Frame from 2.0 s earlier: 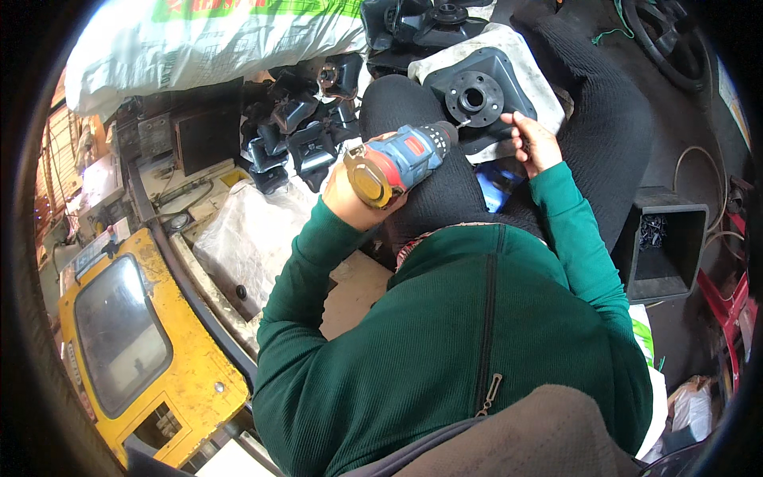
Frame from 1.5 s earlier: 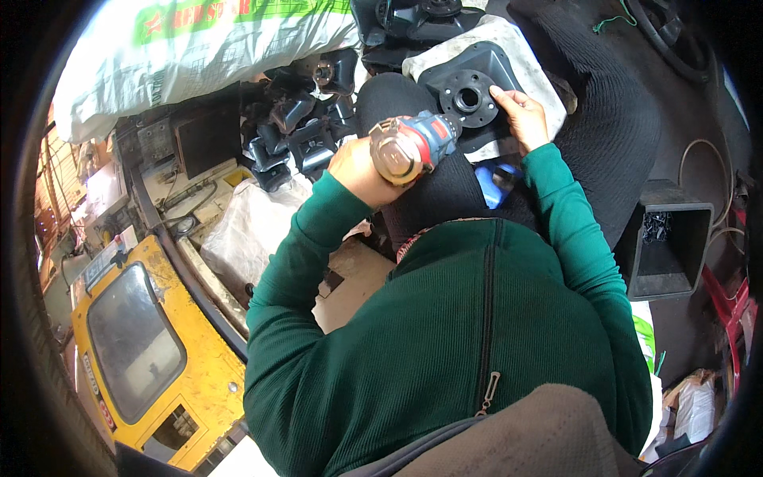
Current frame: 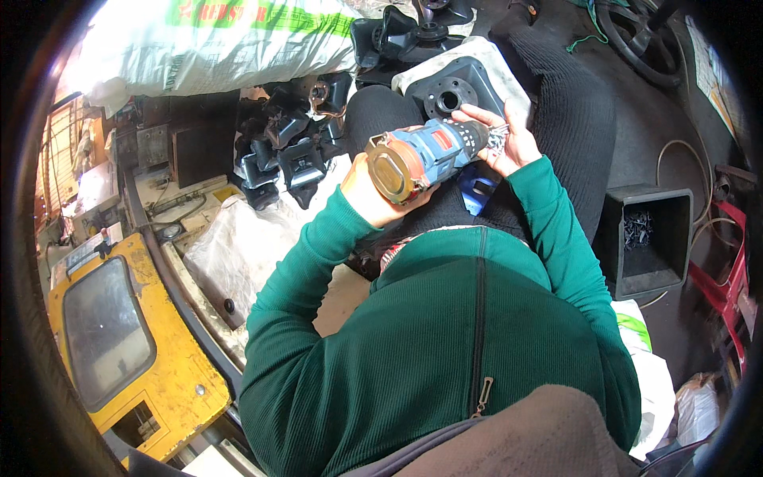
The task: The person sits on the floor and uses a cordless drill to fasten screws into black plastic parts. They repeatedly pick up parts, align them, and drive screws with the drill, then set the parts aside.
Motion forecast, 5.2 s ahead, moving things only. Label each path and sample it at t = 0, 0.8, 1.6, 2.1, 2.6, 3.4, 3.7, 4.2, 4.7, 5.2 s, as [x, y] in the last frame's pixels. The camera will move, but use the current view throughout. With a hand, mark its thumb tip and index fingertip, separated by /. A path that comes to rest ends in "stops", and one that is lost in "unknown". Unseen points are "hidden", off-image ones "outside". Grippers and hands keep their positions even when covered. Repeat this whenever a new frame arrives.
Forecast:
blue and red cordless drill: [423, 155] [413, 147] [400, 156] [419, 185] [386, 121] [395, 145] [418, 123] [451, 230] [425, 255] [425, 255]
black plastic horn with round flange: [454, 93] [454, 93] [454, 93] [454, 93] [454, 96] [460, 101] [460, 103] [481, 67] [417, 29] [443, 11]
handful of silver screws: [497, 140] [490, 141] [484, 143] [475, 142] hidden hidden hidden hidden hidden hidden
left hand: [429, 193]/[422, 143] [427, 187]/[421, 141] [406, 181]/[402, 152] [417, 196]/[415, 138] [398, 140]/[385, 104] [393, 129]/[403, 96] [416, 118]/[412, 101] [419, 254]/[417, 204] [328, 161]/[327, 161] [319, 143]/[322, 141]
right hand: [510, 101]/[462, 108] [501, 103]/[464, 116] [481, 114]/[469, 118] [473, 113]/[456, 120] [494, 98]/[483, 104] [465, 109]/[470, 121] [466, 106]/[474, 119] [490, 52]/[489, 58] [403, 14]/[414, 22] [479, 31]/[484, 33]

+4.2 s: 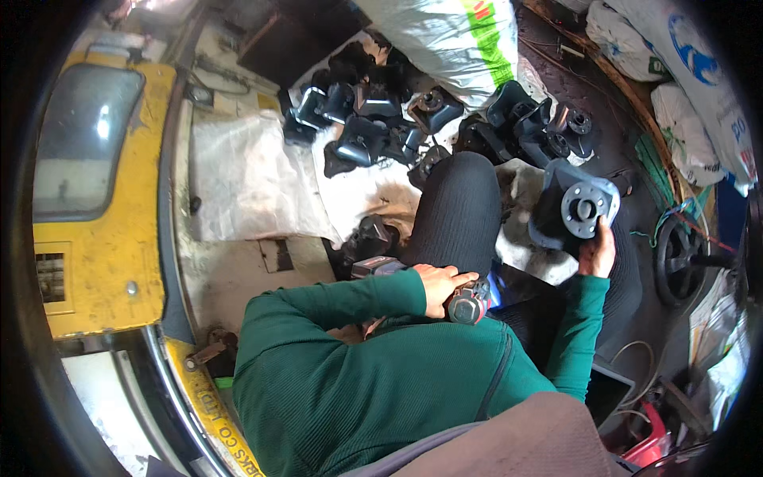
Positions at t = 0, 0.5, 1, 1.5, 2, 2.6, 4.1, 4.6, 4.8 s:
blue and red cordless drill: [459, 301] [424, 305] [424, 305] [424, 305] [424, 305] [424, 305] [482, 258] [478, 281] [484, 283]
black plastic horn with round flange: [577, 209] [551, 131] [578, 133] stops
black square plastic horn: [372, 236] [372, 236] [372, 236] [372, 236] [373, 236] [376, 124] [551, 224] stops
black square plastic horn: [361, 141] [361, 141] [364, 138] [321, 157] hidden hidden hidden hidden hidden
left hand: [451, 316]/[474, 276] [395, 160]/[392, 159] [389, 133]/[392, 134] [354, 165]/[348, 161] [372, 241]/[360, 236] [351, 141]/[347, 141] [505, 250]/[507, 248] [499, 264]/[495, 258] [501, 266]/[500, 261]
right hand: [603, 216]/[597, 217] [563, 121]/[565, 134] [601, 189]/[598, 188] [634, 226]/[624, 222] [614, 239]/[602, 227] [583, 282]/[583, 265] outside outside outside

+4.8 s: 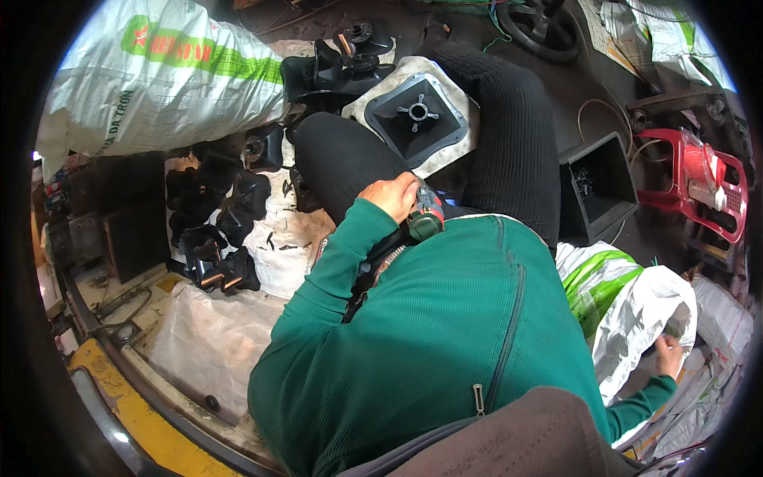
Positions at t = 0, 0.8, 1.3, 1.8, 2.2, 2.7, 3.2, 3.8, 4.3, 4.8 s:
blue and red cordless drill: [422, 212] [407, 228] [407, 228] [406, 229] [367, 193] [395, 172] [363, 184] [366, 185] [372, 182] [383, 191]
handful of silver screws: hidden hidden hidden [477, 111] [469, 128] [460, 142] hidden hidden [461, 153] hidden
left hand: [413, 188]/[409, 185] [389, 215]/[382, 206] [394, 114]/[388, 118] [388, 257]/[383, 221] [389, 221]/[362, 173] [408, 207]/[390, 171] [368, 223]/[356, 198] [383, 226]/[350, 199] [390, 226]/[362, 187] [392, 223]/[381, 177]
right hand: [663, 337]/[667, 337] [433, 132]/[424, 114] [432, 104]/[439, 105] [471, 95]/[449, 90] [470, 102]/[439, 107] [453, 116]/[426, 131] [438, 147]/[424, 152] [443, 144]/[429, 151] [442, 143]/[430, 152] [438, 147]/[434, 160]

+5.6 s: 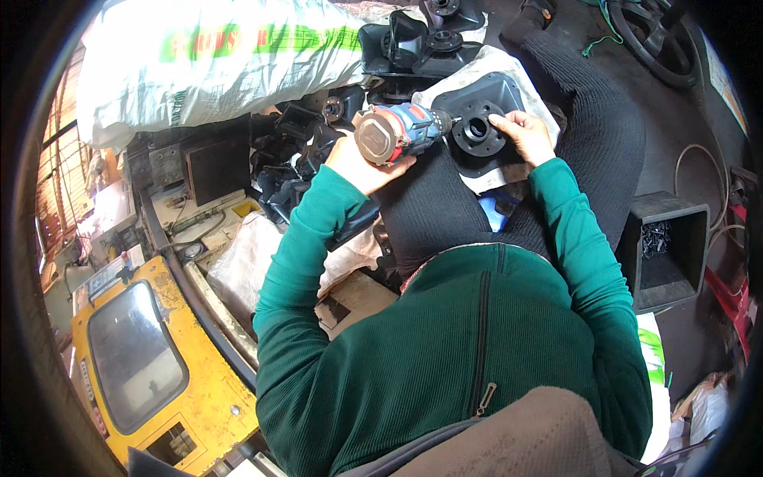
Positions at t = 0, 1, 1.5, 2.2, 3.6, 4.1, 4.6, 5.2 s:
blue and red cordless drill: [399, 131] [393, 112] [403, 108] [412, 108] [415, 106] [417, 107] [421, 109] [423, 110]
left hand: [409, 167]/[390, 128] [406, 145]/[393, 126] [410, 145]/[395, 109] [418, 145]/[406, 113] [419, 138]/[413, 113] [419, 137]/[413, 115] [420, 140]/[415, 115] [423, 143]/[415, 115]
right hand: [492, 119]/[500, 129] [482, 107]/[486, 116] [491, 109]/[497, 118] [498, 134]/[503, 134] [503, 142]/[507, 141] stops

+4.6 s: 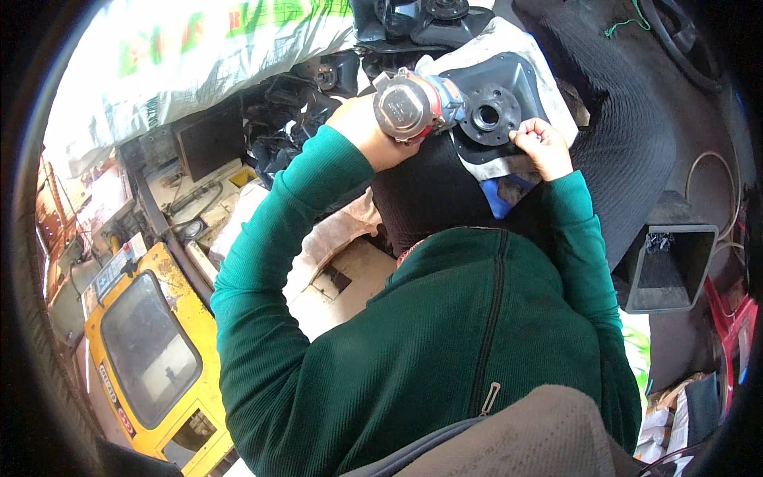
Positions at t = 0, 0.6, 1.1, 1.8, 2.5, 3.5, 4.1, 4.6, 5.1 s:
blue and red cordless drill: [417, 105] [420, 106] [424, 104] [420, 103] [410, 192] [429, 203] [423, 211] [412, 205] [426, 139]
black square plastic horn: [494, 103] [494, 102] [495, 100] [498, 101] [500, 121] [500, 121] [500, 121] [500, 121] [502, 102]
handful of silver screws: hidden hidden hidden hidden [543, 170] [537, 175] [540, 178] [521, 194] hidden
left hand: [415, 142]/[410, 110] [419, 146]/[410, 111] [419, 140]/[415, 109] [426, 142]/[409, 101] [427, 236]/[414, 190] [438, 249]/[426, 193] [424, 244]/[421, 206] [419, 240]/[416, 204] [427, 183]/[423, 139]
right hand: [511, 135]/[518, 137] [508, 133]/[515, 134] [509, 133]/[515, 134] [506, 134]/[515, 136] [547, 150]/[525, 125] [545, 148]/[517, 130] [547, 147]/[521, 133] [512, 160]/[499, 162] [510, 137]/[506, 135]

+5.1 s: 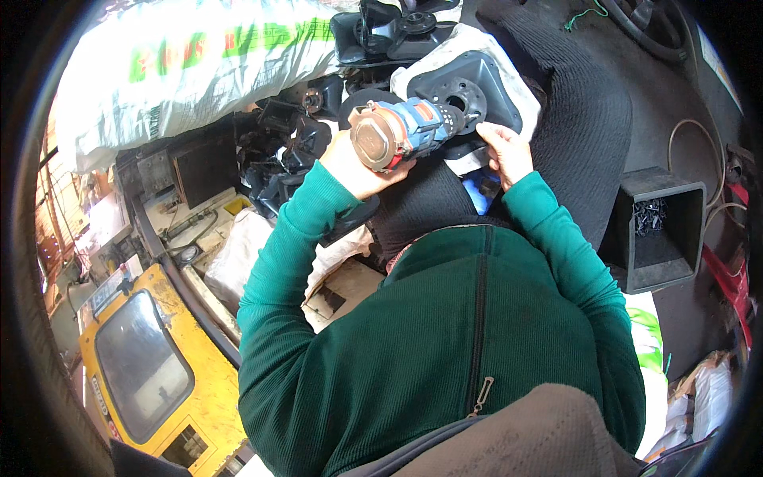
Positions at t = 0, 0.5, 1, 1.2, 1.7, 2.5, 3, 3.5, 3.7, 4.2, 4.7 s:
blue and red cordless drill: [399, 131] [431, 118] [440, 148] [438, 138] [402, 198] [412, 203] [394, 195] [386, 194] [400, 208] [383, 182] [398, 150]
left hand: [403, 171]/[397, 132] [427, 150]/[419, 128] [428, 180]/[440, 115] [435, 165]/[438, 116] [413, 231]/[403, 197] [419, 233]/[408, 189] [410, 234]/[394, 190] [400, 233]/[389, 192] [390, 237]/[396, 198] [390, 214]/[382, 175] [394, 182]/[384, 155]
right hand: [481, 129]/[478, 129] [474, 126]/[475, 128] [470, 135]/[475, 141] [468, 131]/[474, 139] [491, 150]/[473, 134] [492, 137]/[475, 137] [492, 145]/[481, 142] [481, 150]/[471, 149] [475, 151]/[465, 153] [485, 133]/[470, 140] [489, 117]/[487, 125]

